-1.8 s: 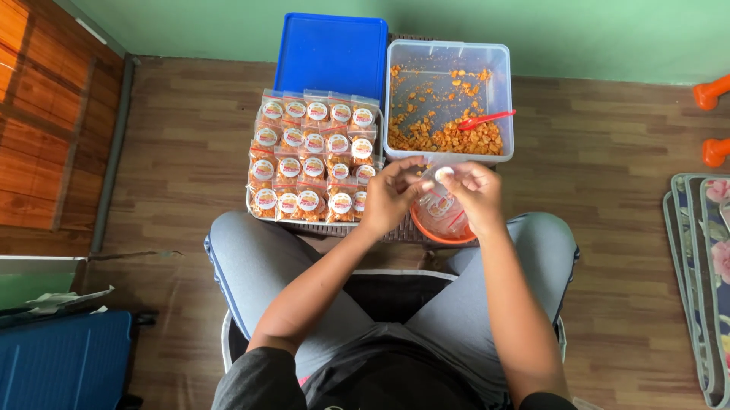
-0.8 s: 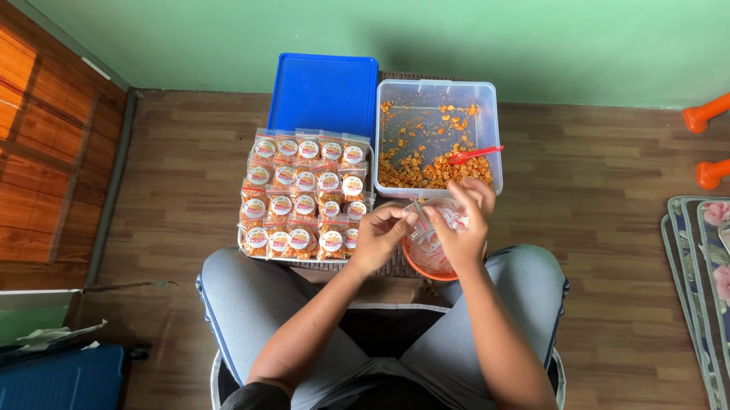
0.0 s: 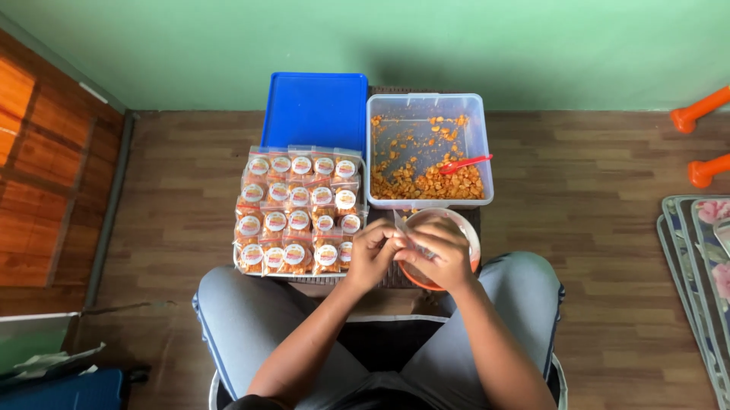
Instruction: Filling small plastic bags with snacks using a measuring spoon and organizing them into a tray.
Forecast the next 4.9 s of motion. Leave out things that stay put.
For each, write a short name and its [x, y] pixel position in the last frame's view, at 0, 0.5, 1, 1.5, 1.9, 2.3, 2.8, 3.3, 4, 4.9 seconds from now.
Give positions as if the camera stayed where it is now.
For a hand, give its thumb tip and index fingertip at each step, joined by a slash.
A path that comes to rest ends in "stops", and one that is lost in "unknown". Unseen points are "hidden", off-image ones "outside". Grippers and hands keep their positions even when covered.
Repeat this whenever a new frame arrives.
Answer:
small clear zip bag with round label: [400, 225] [394, 221] [389, 223] [401, 225] [401, 218] [402, 223] [403, 233] [400, 229] [390, 226] [370, 175]
left hand: [407, 237]/[404, 243] [404, 238]/[401, 240] [399, 236]/[396, 240] [400, 237]/[395, 241] [398, 232]/[394, 237] [399, 228]/[392, 232] [405, 251]/[418, 216] [407, 237]/[413, 218] [395, 237]/[406, 218] [374, 190]/[372, 158]
right hand: [395, 250]/[402, 233] [396, 247]/[395, 230] [400, 238]/[393, 228] [418, 225]/[417, 230] [416, 230]/[407, 235] [400, 232]/[404, 237] [406, 239]/[408, 242] [405, 237]/[411, 240] [407, 247]/[405, 241] [463, 143]/[468, 127]

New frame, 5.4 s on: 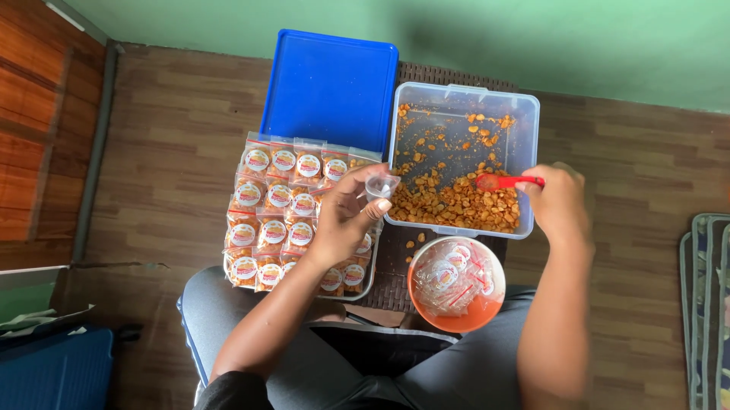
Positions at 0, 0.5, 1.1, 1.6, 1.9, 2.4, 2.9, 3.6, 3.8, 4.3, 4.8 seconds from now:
small clear zip bag with round label: [381, 187] [387, 191] [396, 209] [403, 206] [418, 198] [440, 184] [447, 169] [413, 157] [397, 170] [377, 185] [382, 193]
red plastic measuring spoon: [508, 181] [455, 190] [441, 197] [463, 181] [490, 170] [485, 167] [483, 159] [518, 166] [515, 177] [483, 190] [489, 195]
left hand: [389, 202]/[383, 166] [395, 209]/[388, 172] [406, 219]/[401, 190] [412, 215]/[407, 185] [427, 205]/[424, 174] [451, 192]/[446, 165] [455, 176]/[450, 148] [411, 160]/[420, 135] [376, 167]/[394, 133] [382, 199]/[375, 148] [395, 209]/[388, 163]
right hand: [524, 185]/[524, 176] [456, 182]/[455, 187] [448, 189]/[443, 199] [479, 167]/[475, 176] [511, 156]/[503, 159] [499, 155]/[490, 152] [498, 150]/[484, 148] [532, 159]/[527, 155] [522, 169]/[521, 174] [482, 194]/[476, 196] [489, 199]/[482, 201]

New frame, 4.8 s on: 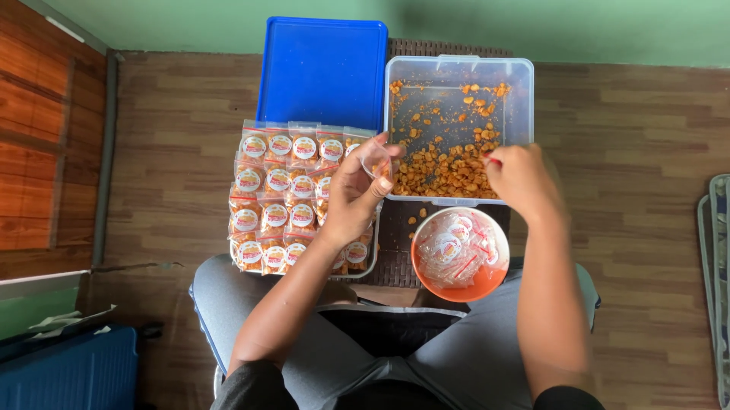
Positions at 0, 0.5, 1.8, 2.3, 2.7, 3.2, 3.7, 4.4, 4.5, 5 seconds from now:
small clear zip bag with round label: [378, 163] [401, 175] [428, 133] [458, 130] [455, 132] [417, 130] [391, 154] [400, 148] [406, 150] [426, 143]
red plastic measuring spoon: [488, 163] [453, 164] [495, 134] [504, 122] [489, 129] [508, 111] [439, 157] [456, 149] [464, 144] [483, 126]
left hand: [391, 177]/[381, 132] [410, 191]/[410, 150] [444, 150]/[430, 127] [466, 147]/[458, 113] [463, 145]/[452, 118] [409, 124]/[426, 110] [393, 162]/[397, 123] [399, 158]/[402, 130] [408, 160]/[411, 133] [431, 158]/[423, 132]
right hand: [488, 167]/[482, 169] [464, 164]/[454, 165] [524, 120]/[515, 122] [524, 109]/[518, 106] [499, 120]/[499, 107] [531, 105]/[525, 102] [450, 147]/[444, 150] [471, 137]/[466, 138] [481, 131]/[474, 134] [509, 116]/[504, 112]

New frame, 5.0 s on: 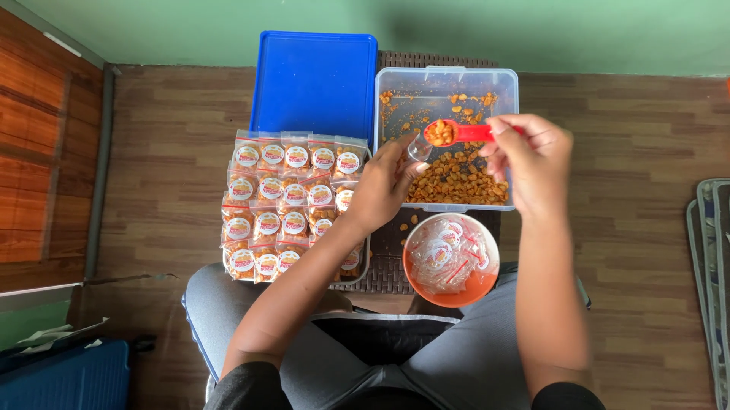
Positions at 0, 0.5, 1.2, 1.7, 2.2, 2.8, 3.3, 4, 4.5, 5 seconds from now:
small clear zip bag with round label: [416, 150] [421, 149] [414, 149] [415, 147] [376, 165] [380, 158] [422, 148] [425, 129] [414, 146] [422, 155]
red plastic measuring spoon: [471, 133] [447, 144] [446, 139] [478, 126] [427, 168] [433, 165] [482, 122] [460, 127] [510, 135] [491, 168]
left hand: [422, 165]/[414, 139] [436, 166]/[415, 127] [432, 173]/[410, 138] [427, 165]/[409, 135] [400, 184]/[372, 141] [396, 168]/[381, 135] [434, 158]/[419, 134] [437, 139]/[417, 117] [416, 151]/[416, 128] [425, 163]/[420, 137]
right hand: [495, 123]/[491, 119] [463, 146]/[457, 139] [475, 144]/[467, 139] [502, 131]/[498, 120] [442, 161]/[437, 160] [449, 155]/[443, 155] [509, 117]/[505, 113] [483, 130]/[475, 124] [530, 130]/[527, 122] [516, 153]/[525, 134]

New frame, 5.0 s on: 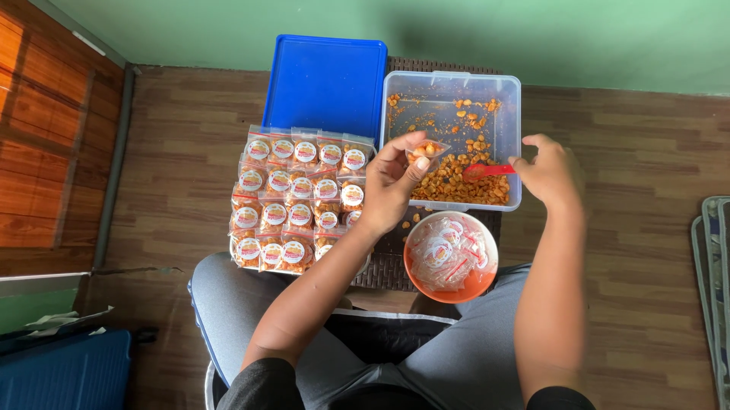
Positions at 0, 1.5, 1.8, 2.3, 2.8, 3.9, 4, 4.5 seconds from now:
small clear zip bag with round label: [425, 153] [445, 140] [442, 154] [438, 164] [412, 176] [338, 205] [317, 190] [288, 181]
left hand: [427, 160]/[424, 135] [436, 145]/[446, 144] [432, 148]/[442, 148] [435, 161]/[438, 157] [411, 170]/[413, 164] [348, 226]/[349, 190] [334, 200]/[318, 174] [322, 189]/[292, 169]
right hand: [517, 157]/[527, 139] [462, 138]/[457, 135] [445, 154]/[443, 143] [438, 162]/[441, 159] [418, 175]/[422, 171] [355, 199]/[351, 189] [361, 200]/[359, 187] [447, 169]/[450, 160]

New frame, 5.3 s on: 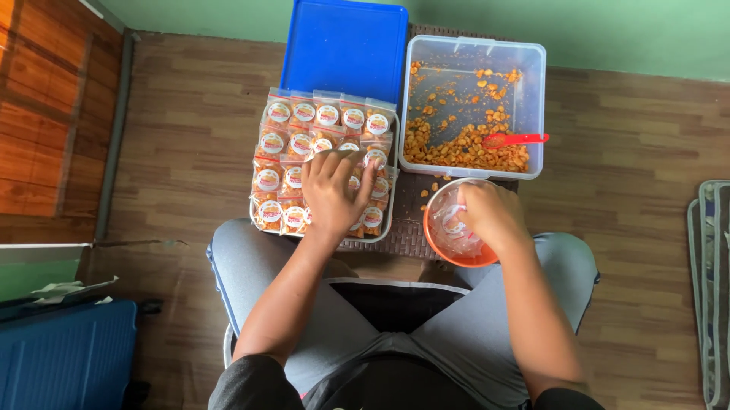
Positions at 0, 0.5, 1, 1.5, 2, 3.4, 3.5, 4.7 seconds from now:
small clear zip bag with round label: [455, 214] [465, 210] [474, 173] [457, 146] [443, 177] [441, 142] [442, 142] [432, 179]
left hand: [374, 162]/[365, 156] [398, 174]/[390, 168] [456, 192]/[444, 155] [450, 169]/[435, 143] [454, 179]/[432, 138] [438, 173]/[449, 143] [436, 170]/[446, 144] [453, 195]/[469, 164]
right hand: [459, 213]/[465, 210] [466, 208]/[473, 206] [475, 174]/[481, 186] [449, 180]/[465, 149] [443, 178]/[441, 185] [458, 166]/[450, 170] [457, 166]/[447, 168] [437, 186]/[431, 176]

